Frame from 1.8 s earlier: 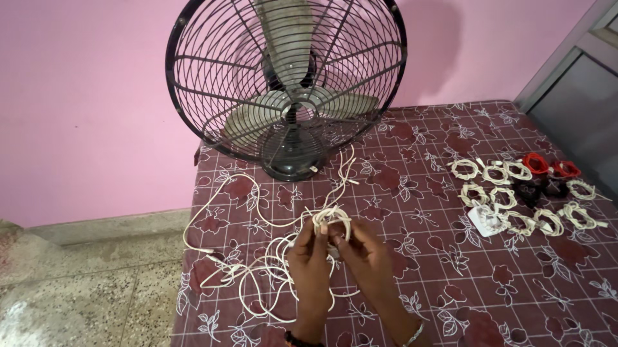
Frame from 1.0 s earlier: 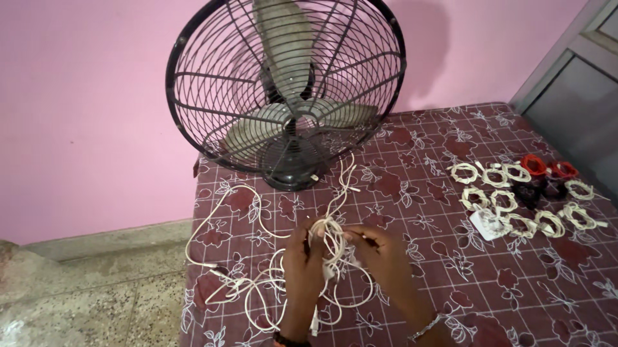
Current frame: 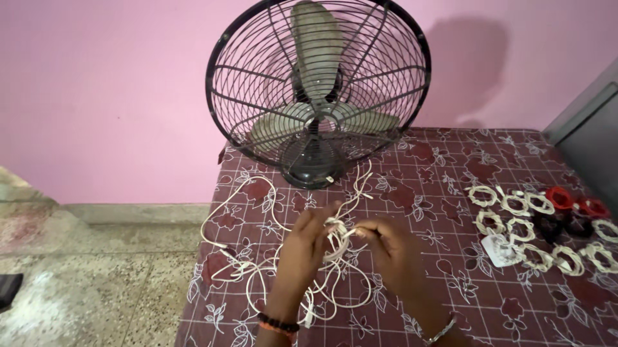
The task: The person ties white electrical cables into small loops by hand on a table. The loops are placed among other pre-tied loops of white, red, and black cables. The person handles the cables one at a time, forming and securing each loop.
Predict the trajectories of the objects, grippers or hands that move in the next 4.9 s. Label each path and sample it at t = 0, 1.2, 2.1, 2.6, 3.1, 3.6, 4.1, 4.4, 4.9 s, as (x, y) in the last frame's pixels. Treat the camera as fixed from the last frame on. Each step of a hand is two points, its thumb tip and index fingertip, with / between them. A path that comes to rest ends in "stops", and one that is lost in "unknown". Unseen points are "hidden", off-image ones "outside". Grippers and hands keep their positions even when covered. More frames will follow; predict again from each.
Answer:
left hand: (322, 225)/(335, 207) (322, 222)/(323, 226) (318, 221)/(314, 249) (316, 217)/(314, 224) (333, 231)/(324, 224) (330, 235)/(327, 224) (328, 227)/(329, 217) (326, 228)/(328, 213) (336, 238)/(340, 224)
right hand: (364, 230)/(357, 225) (336, 228)/(336, 222) (339, 226)/(337, 221) (338, 219)/(338, 213) (352, 213)/(351, 211) (340, 218)/(331, 216) (342, 216)/(331, 212) (331, 233)/(330, 219) (336, 246)/(341, 226)

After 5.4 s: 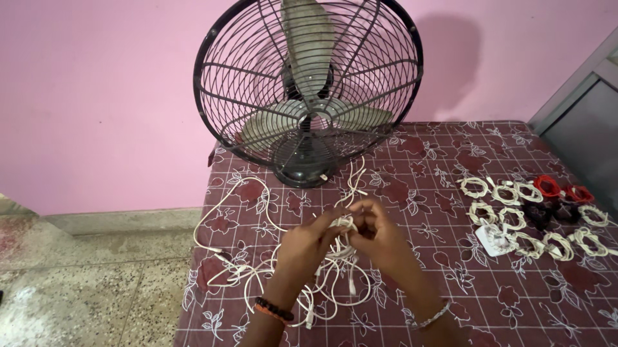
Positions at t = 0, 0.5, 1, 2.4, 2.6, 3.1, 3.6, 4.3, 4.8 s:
white cable coil: (341, 234) (338, 240) (340, 242) (325, 239) stops
left hand: (341, 229)/(344, 209) (337, 232)/(335, 219) (336, 229)/(335, 222) (318, 224)/(313, 223) (318, 224)/(315, 220) (321, 226)/(322, 221) (318, 229)/(319, 221) (318, 225)/(328, 220) (314, 224)/(312, 216)
right hand: (348, 238)/(351, 212) (344, 240)/(346, 211) (347, 234)/(346, 215) (335, 245)/(333, 233) (329, 241)/(330, 239) (342, 227)/(337, 234) (337, 232)/(338, 230) (341, 225)/(334, 220) (330, 233)/(334, 209)

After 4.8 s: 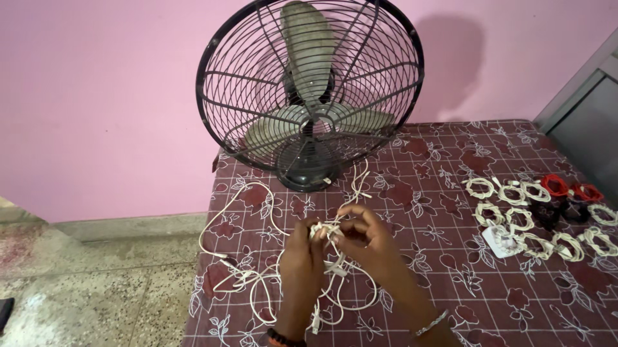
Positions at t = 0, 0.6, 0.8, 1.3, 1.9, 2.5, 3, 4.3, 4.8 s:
white cable coil: (329, 243) (332, 243) (334, 241) (335, 242) (329, 239) (334, 239) (333, 246) (331, 253) (342, 267)
left hand: (317, 231)/(315, 223) (322, 234)/(319, 211) (331, 230)/(338, 214) (327, 228)/(334, 224) (315, 220)/(318, 222) (317, 226)/(327, 219) (338, 245)/(333, 229) (325, 239)/(323, 214) (337, 251)/(339, 249)
right hand: (333, 240)/(337, 215) (344, 228)/(338, 214) (347, 229)/(342, 216) (346, 231)/(339, 220) (335, 247)/(341, 241) (360, 225)/(354, 244) (359, 217)/(352, 223) (340, 248)/(343, 218) (354, 257)/(353, 232)

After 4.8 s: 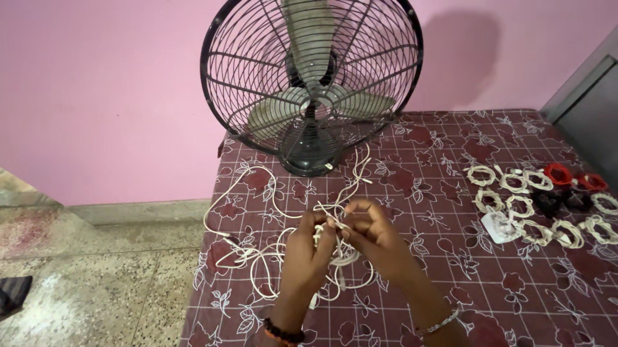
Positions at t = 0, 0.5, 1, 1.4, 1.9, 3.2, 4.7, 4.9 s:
white cable coil: (334, 240) (347, 237) (347, 237) (347, 229) (346, 239) (340, 236) (328, 217) (329, 216)
left hand: (329, 223)/(331, 223) (337, 217)/(333, 221) (351, 229)/(353, 218) (342, 224)/(344, 212) (346, 233)/(340, 225) (332, 224)/(341, 213) (315, 207)/(318, 210) (317, 205)/(322, 208)
right hand: (345, 231)/(346, 208) (359, 238)/(361, 231) (357, 240)/(349, 238) (363, 224)/(357, 230) (369, 222)/(360, 222) (347, 232)/(348, 208) (330, 229)/(333, 223) (334, 225)/(334, 227)

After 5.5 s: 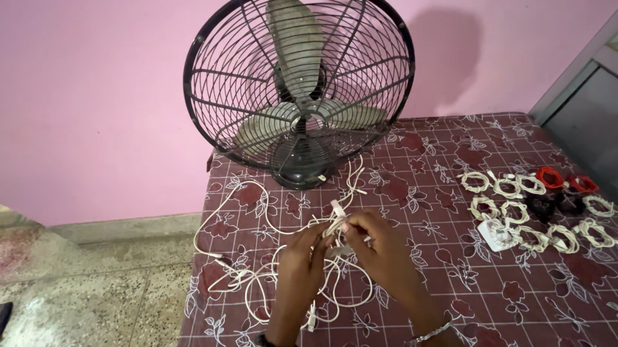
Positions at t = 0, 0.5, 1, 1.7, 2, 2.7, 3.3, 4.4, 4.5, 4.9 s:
white cable coil: (334, 235) (338, 237) (334, 235) (340, 243) (338, 248) (333, 248) (334, 253) (335, 252) (334, 253) (338, 250)
left hand: (328, 237)/(326, 228) (332, 241)/(334, 223) (333, 250)/(328, 207) (326, 246)/(331, 234) (325, 246)/(327, 234) (321, 244)/(321, 231) (328, 249)/(326, 225) (335, 246)/(340, 236) (331, 246)/(337, 234) (331, 247)/(327, 220)
right hand: (345, 227)/(344, 224) (344, 234)/(346, 236) (343, 244)/(342, 238) (351, 223)/(342, 216) (350, 231)/(340, 224) (351, 233)/(342, 229) (351, 235)/(345, 231) (355, 234)/(350, 228) stops

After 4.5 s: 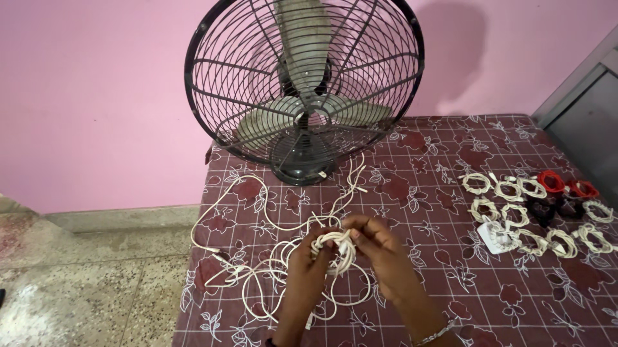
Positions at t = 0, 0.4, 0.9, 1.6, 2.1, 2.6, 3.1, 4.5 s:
white cable coil: (334, 250) (339, 247) (335, 245) (335, 244) (343, 243) (336, 246) (340, 245) (375, 210)
left hand: (332, 243)/(338, 231) (332, 244)/(328, 217) (330, 237)/(335, 222) (330, 240)/(326, 217) (332, 252)/(333, 234) (323, 252)/(318, 234) (332, 263)/(318, 240) (352, 260)/(356, 226)
right hand: (355, 234)/(347, 228) (357, 233)/(347, 228) (353, 245)/(347, 227) (350, 249)/(346, 228) (362, 245)/(358, 227) (360, 245)/(354, 233) (360, 248)/(358, 231) (389, 208)/(389, 201)

